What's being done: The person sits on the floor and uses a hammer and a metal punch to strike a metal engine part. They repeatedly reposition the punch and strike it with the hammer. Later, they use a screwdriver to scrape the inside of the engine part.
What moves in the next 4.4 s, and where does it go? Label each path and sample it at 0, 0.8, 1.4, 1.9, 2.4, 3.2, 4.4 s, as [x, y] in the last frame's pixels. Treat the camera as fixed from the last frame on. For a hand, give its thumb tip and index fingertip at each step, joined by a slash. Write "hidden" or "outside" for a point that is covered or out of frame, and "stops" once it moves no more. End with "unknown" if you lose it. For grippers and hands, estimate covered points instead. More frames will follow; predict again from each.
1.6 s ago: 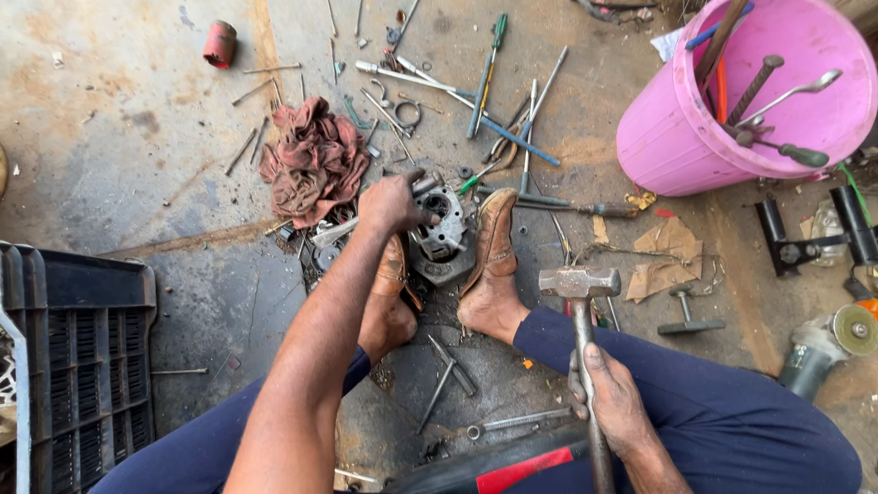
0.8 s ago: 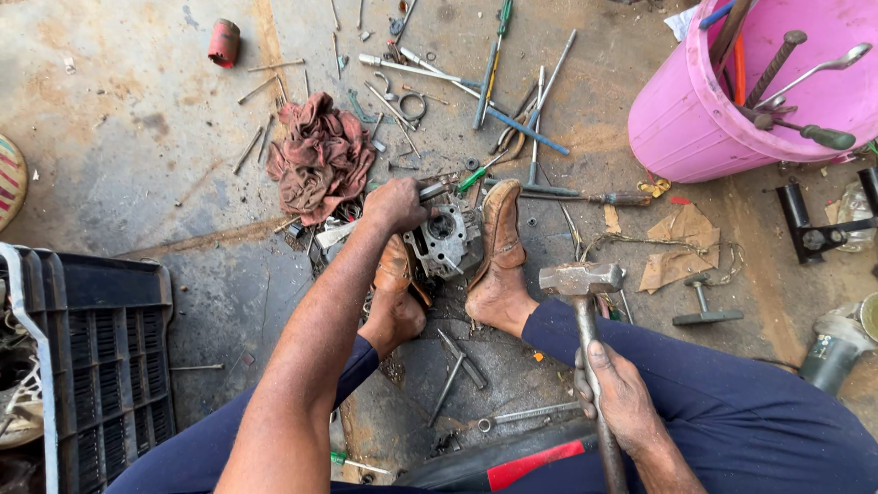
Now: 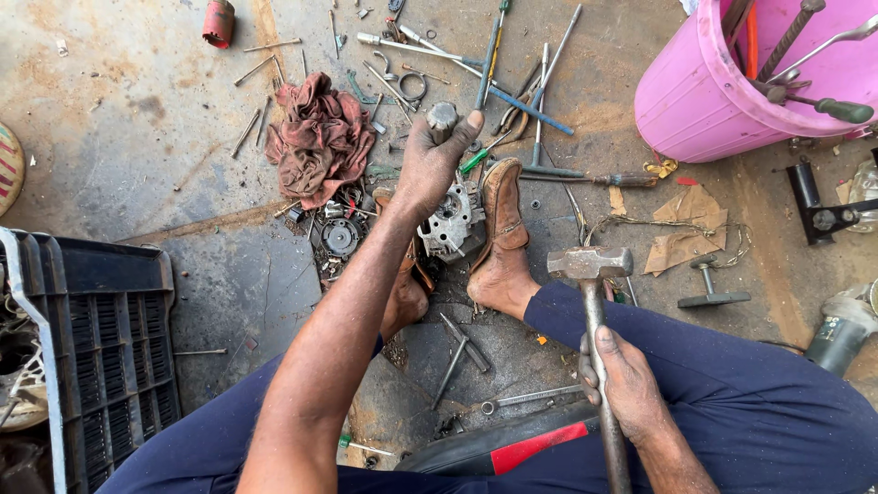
metal sledge hammer: [594, 305] [592, 308] [590, 311] [586, 310] [602, 262] [619, 254] [575, 268]
steel punch: [440, 122] [464, 144] [458, 146] [449, 148] [481, 160] [423, 115] [438, 129]
left hand: [478, 117]/[463, 140] [505, 145]/[480, 154] [498, 142]/[475, 160] [491, 145]/[465, 162] [496, 163]/[494, 152] [462, 114]/[447, 126] [466, 129]/[461, 138]
right hand: [605, 327]/[579, 352] [601, 329]/[578, 356] [600, 328]/[577, 357] [596, 330]/[574, 358] [612, 290]/[589, 304] [625, 275]/[615, 303] [581, 286]/[569, 311]

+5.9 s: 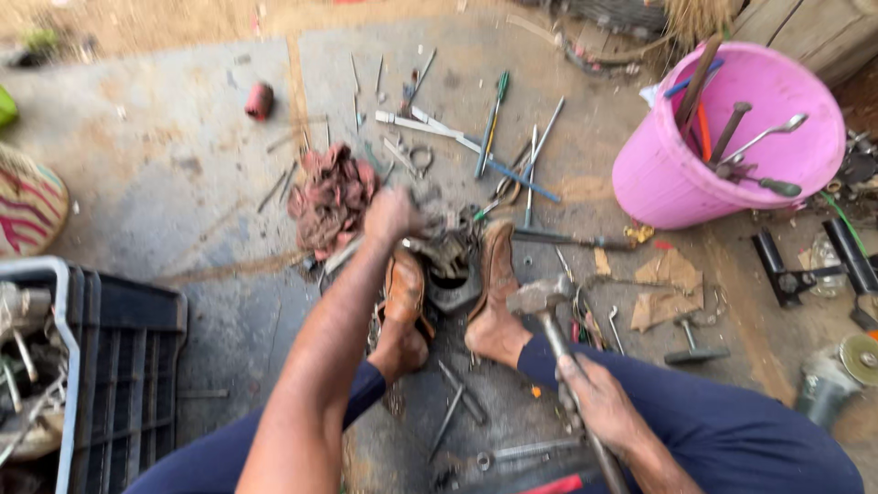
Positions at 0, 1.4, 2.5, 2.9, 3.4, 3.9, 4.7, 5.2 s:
metal sledge hammer: [556, 338] [562, 339] [622, 323] [621, 323] [616, 325] [591, 332] [584, 319] [576, 315]
steel punch: [418, 224] [408, 242] [465, 202] [468, 198] [452, 206] [451, 198] [475, 246] [460, 213]
finned metal engine part: [447, 261] [442, 269] [463, 268] stops
left hand: [432, 217]/[408, 197] [416, 259]/[396, 256] [499, 202]/[479, 194] [506, 211]/[470, 214] [499, 209]/[462, 223] [491, 205]/[461, 218] [509, 247]/[494, 242] [494, 216]/[477, 227]
right hand: [564, 356]/[559, 378] [570, 354]/[562, 379] [615, 346]/[608, 370] [615, 344]/[609, 368] [607, 346]/[604, 368] [583, 357]/[580, 370] [578, 350]/[580, 359] [571, 341]/[578, 356]

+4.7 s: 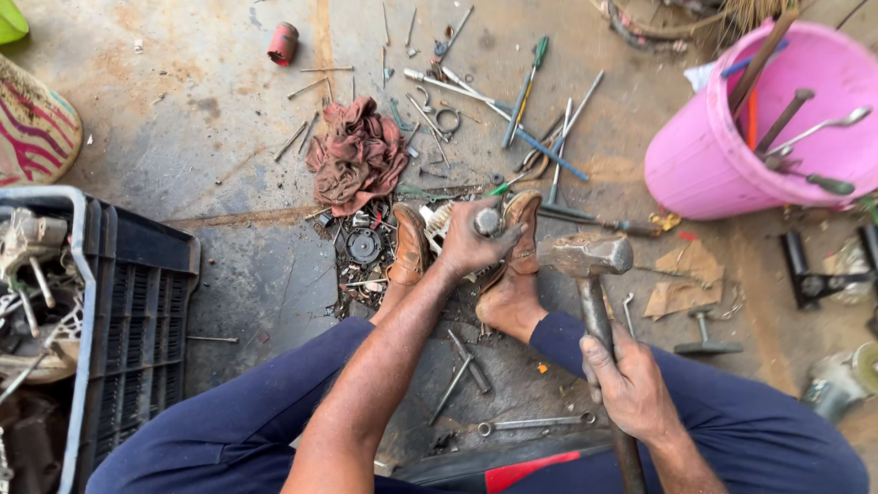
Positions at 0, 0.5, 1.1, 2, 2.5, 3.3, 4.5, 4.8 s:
metal sledge hammer: [594, 307] [593, 301] [612, 308] [604, 315] [629, 226] [644, 270] [586, 291] [543, 272]
steel punch: [487, 222] [473, 187] [503, 191] [478, 170] [478, 180] [456, 172] [491, 213] [495, 208]
left hand: [522, 227]/[507, 220] [508, 193]/[488, 204] [525, 205]/[509, 206] [503, 176]/[493, 189] [497, 179]/[494, 185] [487, 166]/[475, 185] [510, 210]/[504, 209] [515, 217]/[515, 200]
right hand: [586, 338]/[585, 348] [586, 328]/[589, 344] [609, 336]/[597, 348] [600, 341]/[592, 354] [630, 252]/[617, 269] [650, 302]/[636, 322] [586, 325]/[591, 332] [541, 295]/[559, 301]

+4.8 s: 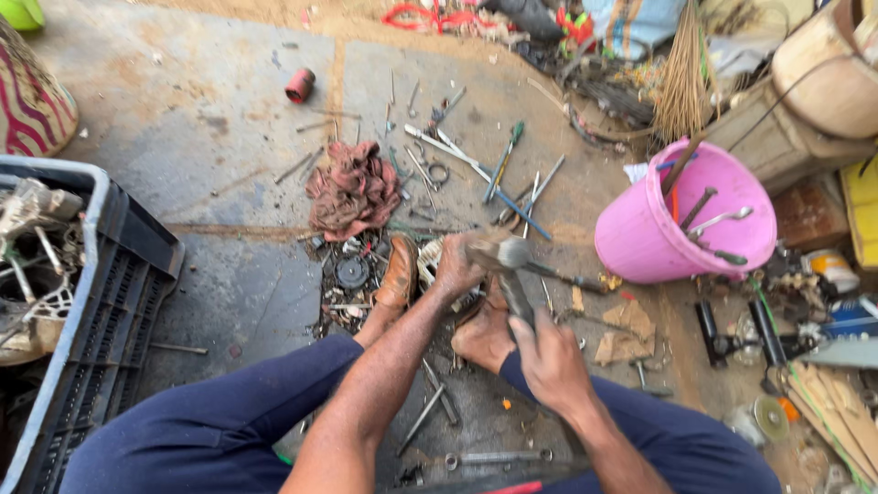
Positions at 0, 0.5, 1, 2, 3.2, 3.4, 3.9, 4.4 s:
metal sledge hammer: [519, 299] [745, 366] [580, 351] [565, 351] [691, 359] [666, 353] [765, 404] [608, 342]
steel punch: [476, 246] [482, 238] [455, 229] [473, 273] [503, 283] [505, 281] [496, 257] [510, 291]
left hand: [492, 256]/[493, 241] [497, 241]/[493, 234] [485, 227]/[474, 237] [496, 252]/[484, 267] [503, 272]/[495, 273] [505, 280]/[496, 270] [496, 262]/[498, 244] [510, 297]/[516, 270]
right hand: [516, 318]/[529, 327] [439, 315]/[452, 314] [576, 374]/[563, 380] [568, 371]/[553, 377] [677, 399]/[657, 373] [658, 393]/[640, 375] [544, 319]/[561, 319] [604, 363]/[589, 389]

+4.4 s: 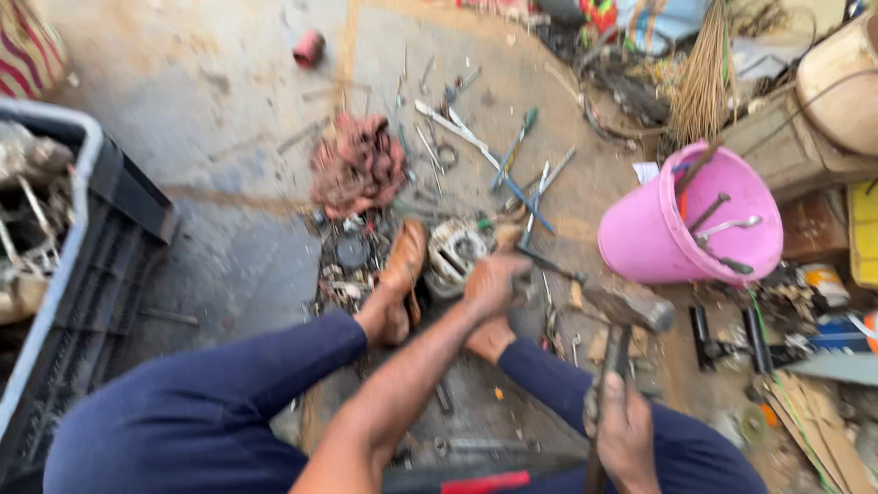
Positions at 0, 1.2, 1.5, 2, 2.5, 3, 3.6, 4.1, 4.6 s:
metal sledge hammer: [616, 350] [761, 412] [564, 368] [547, 352] [542, 361] [550, 358] [569, 362] [565, 370] [567, 373]
steel punch: [519, 290] [525, 268] [510, 273] [460, 204] [451, 234] [465, 225] [491, 226] [476, 227] [458, 243]
finned metal engine part: [457, 255] [457, 255] [457, 255] [457, 255] [467, 256] [474, 258] [477, 274] stops
left hand: [517, 296]/[527, 269] [526, 266]/[517, 258] [514, 278]/[514, 251] [473, 225]/[449, 206] [448, 265]/[451, 224] [467, 238]/[476, 218] [524, 230]/[512, 242] [510, 229]/[492, 239] [493, 235]/[479, 255]
right hand: [610, 371]/[591, 394] [511, 310]/[522, 315] [569, 396]/[554, 411] [552, 379]/[528, 398] [548, 387]/[528, 408] [556, 386]/[533, 405] [575, 387]/[545, 405] [570, 392]/[544, 411] [557, 401]/[558, 412]

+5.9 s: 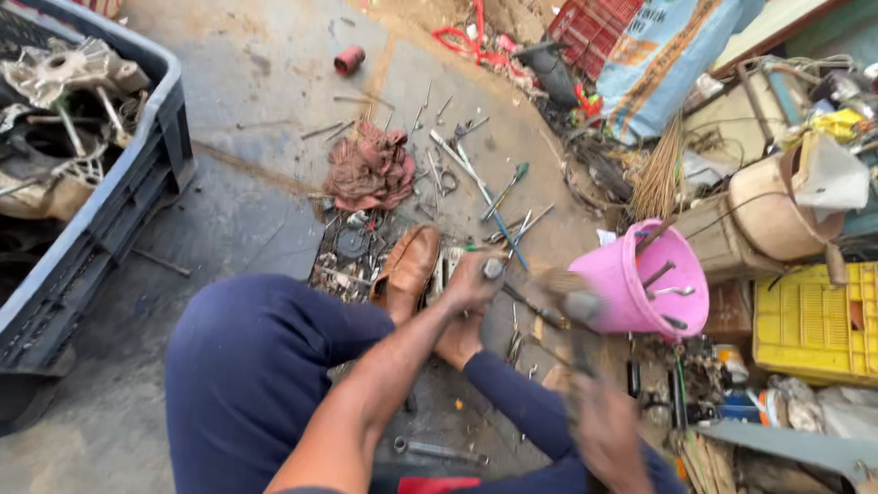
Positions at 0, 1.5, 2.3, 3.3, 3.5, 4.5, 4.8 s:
metal sledge hammer: [582, 350] [537, 361] [538, 364] [599, 329] [540, 344] [620, 408] [564, 356]
steel punch: [491, 269] [451, 246] [442, 253] [491, 267] [479, 278] [500, 307] [497, 317]
left hand: [502, 283]/[507, 266] [479, 258]/[462, 262] [470, 258]/[456, 268] [499, 272]/[500, 258] [495, 277]/[496, 266] [495, 311]/[501, 296] [507, 327]/[501, 309]
right hand: [543, 400]/[549, 396] [542, 384]/[521, 401] [543, 383]/[517, 400] [508, 318]/[513, 320] [557, 361]/[559, 369] [529, 386]/[529, 393] [568, 385]/[541, 401]

